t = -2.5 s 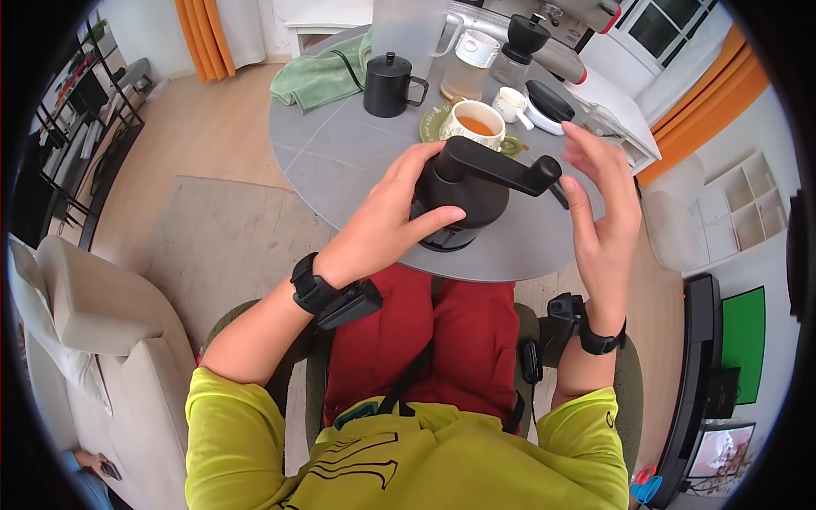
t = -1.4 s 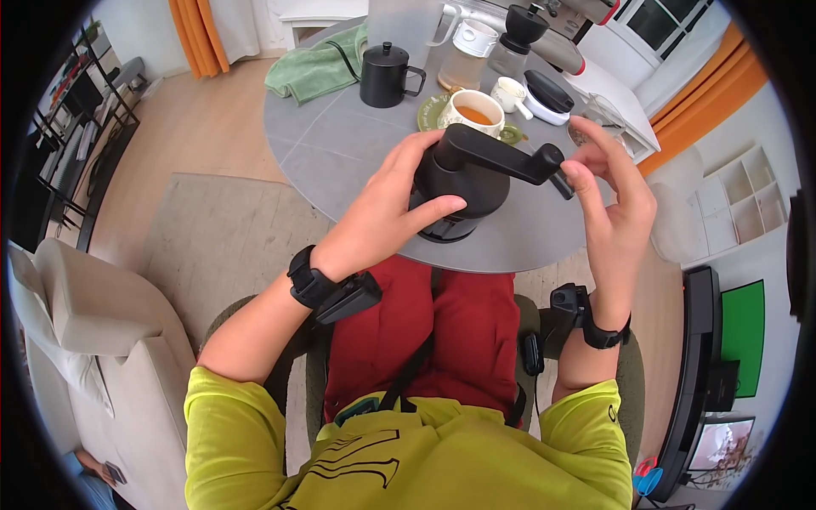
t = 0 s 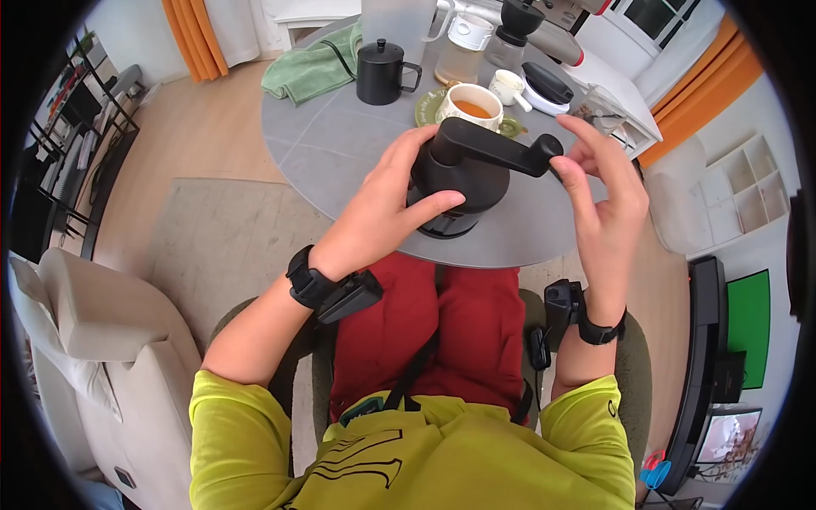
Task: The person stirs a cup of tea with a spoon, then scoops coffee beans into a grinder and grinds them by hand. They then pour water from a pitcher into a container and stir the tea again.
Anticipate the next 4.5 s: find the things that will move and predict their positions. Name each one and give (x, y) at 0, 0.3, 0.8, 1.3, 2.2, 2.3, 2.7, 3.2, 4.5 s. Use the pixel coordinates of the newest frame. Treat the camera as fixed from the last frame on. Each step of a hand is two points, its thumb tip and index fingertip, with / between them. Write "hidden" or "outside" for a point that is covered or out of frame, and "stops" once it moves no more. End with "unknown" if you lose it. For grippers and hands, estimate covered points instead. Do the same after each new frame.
black hand-crank grinder: (460, 177) (460, 177) (459, 176) (461, 178) (460, 177) (459, 175) (413, 140) (343, 90) (336, 97)
left hand: (459, 201)/(433, 126) (458, 198)/(435, 129) (456, 198)/(436, 131) (459, 199)/(433, 126) (484, 171)/(431, 153) (479, 169)/(433, 151) (427, 123)/(391, 117) (347, 62)/(323, 76) (420, 140)/(415, 136)
right hand: (563, 163)/(563, 124) (557, 163)/(557, 124) (578, 162)/(574, 129) (554, 188)/(572, 151) (472, 228)/(512, 172) (473, 229)/(512, 172) (432, 203)/(467, 136) (354, 134)/(389, 77) (528, 157)/(517, 151)

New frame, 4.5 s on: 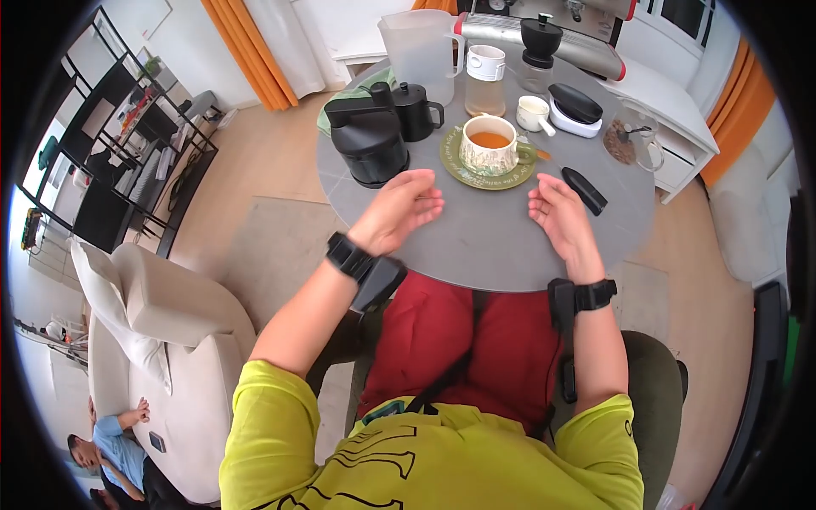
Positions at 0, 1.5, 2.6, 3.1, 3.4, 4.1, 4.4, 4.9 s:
patterned white teacup: (490, 145) (481, 203) stops
green saucer with lettering: (488, 156) (481, 211) stops
long gold spoon: (525, 147) (525, 147) (517, 188) (532, 167) (504, 189) (505, 190) (498, 192) (509, 183)
left hand: (428, 174)/(430, 170) (436, 224)/(431, 206) (403, 219)/(419, 208) (396, 212)/(417, 206) stops
right hand: (542, 182)/(535, 177) (529, 229)/(523, 215) (540, 196)/(538, 196) (582, 164)/(580, 159) (537, 175)/(533, 171) (539, 177)/(533, 173) (520, 175)/(517, 171) (541, 175)/(539, 171)

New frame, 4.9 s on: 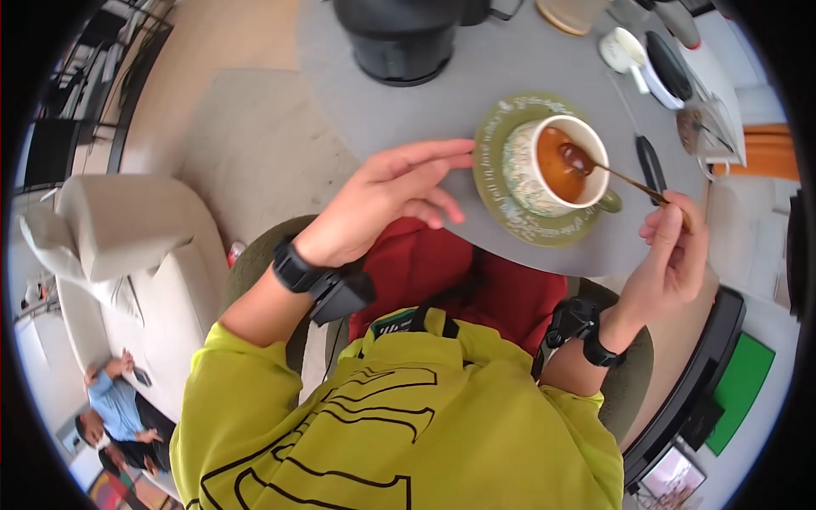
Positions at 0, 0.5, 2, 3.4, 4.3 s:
long gold spoon: (622, 177) (621, 174) (637, 196) (651, 217) (641, 213)
right hand: (672, 206)/(667, 193) (651, 198)/(651, 185) (647, 207)/(650, 200) (662, 223)/(666, 216) (654, 218)/(656, 215)

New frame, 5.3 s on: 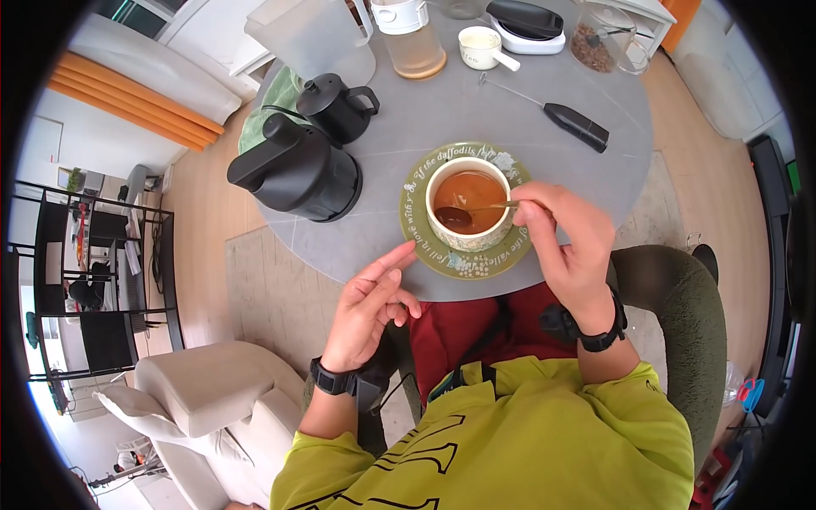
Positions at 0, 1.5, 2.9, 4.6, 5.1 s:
long gold spoon: (491, 207) (513, 184) (486, 191) (489, 188) (512, 211)
right hand: (526, 201)/(523, 194) (547, 189)/(546, 181) (521, 197)/(521, 186) (526, 197)/(522, 186) (546, 195)/(544, 193)

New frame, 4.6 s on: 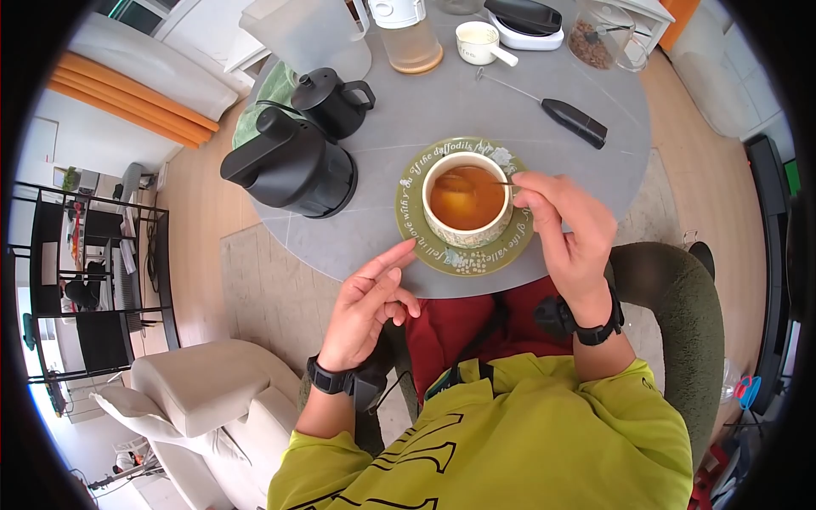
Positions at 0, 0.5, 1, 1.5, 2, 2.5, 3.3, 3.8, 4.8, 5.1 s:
long gold spoon: (488, 184) (512, 206) (498, 175) (491, 208) (511, 186) (483, 198) (497, 185) (497, 184) (502, 189) (485, 219)
right hand: (526, 192)/(522, 182) (546, 191)/(545, 189) (533, 191)/(530, 180) (530, 202)/(528, 195) (547, 193)/(546, 185) (518, 203)/(515, 192) (534, 196)/(532, 185) (536, 196)/(533, 186) (543, 198)/(540, 189) (533, 209)/(529, 202)

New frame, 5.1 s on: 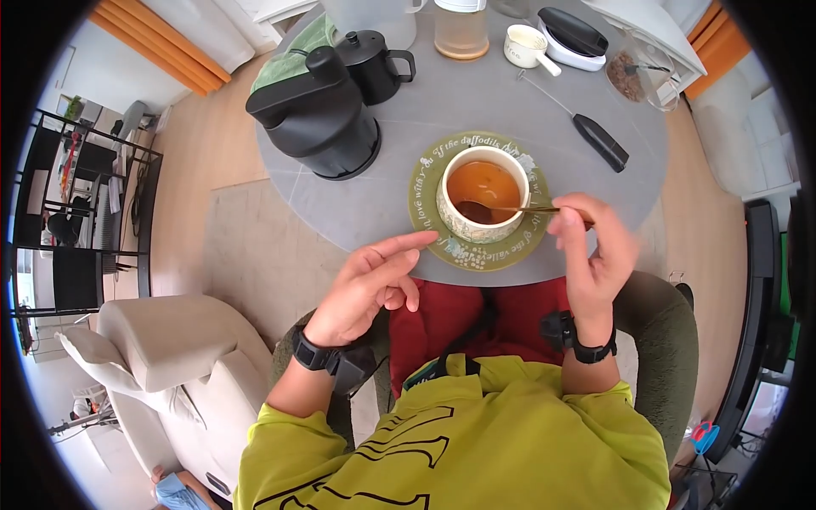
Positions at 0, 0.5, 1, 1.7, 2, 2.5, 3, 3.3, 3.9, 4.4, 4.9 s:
long gold spoon: (518, 209) (529, 202) (518, 187) (515, 200) (523, 179) (517, 199) (536, 191) (513, 196) (529, 217) (531, 189) (509, 206)
left hand: (410, 256)/(431, 239) (416, 256)/(430, 231) (409, 249)/(398, 203) (410, 252)/(403, 207) (412, 253)/(405, 209) stops
right hand: (565, 210)/(563, 202) (577, 206)/(576, 197) (564, 202)/(560, 191) (558, 206)/(553, 196) (564, 200)/(563, 187) (553, 210)/(550, 196) (584, 196)/(579, 191) (550, 207)/(549, 197) (571, 219)/(567, 213) (566, 216)/(565, 206) (547, 222)/(545, 208)

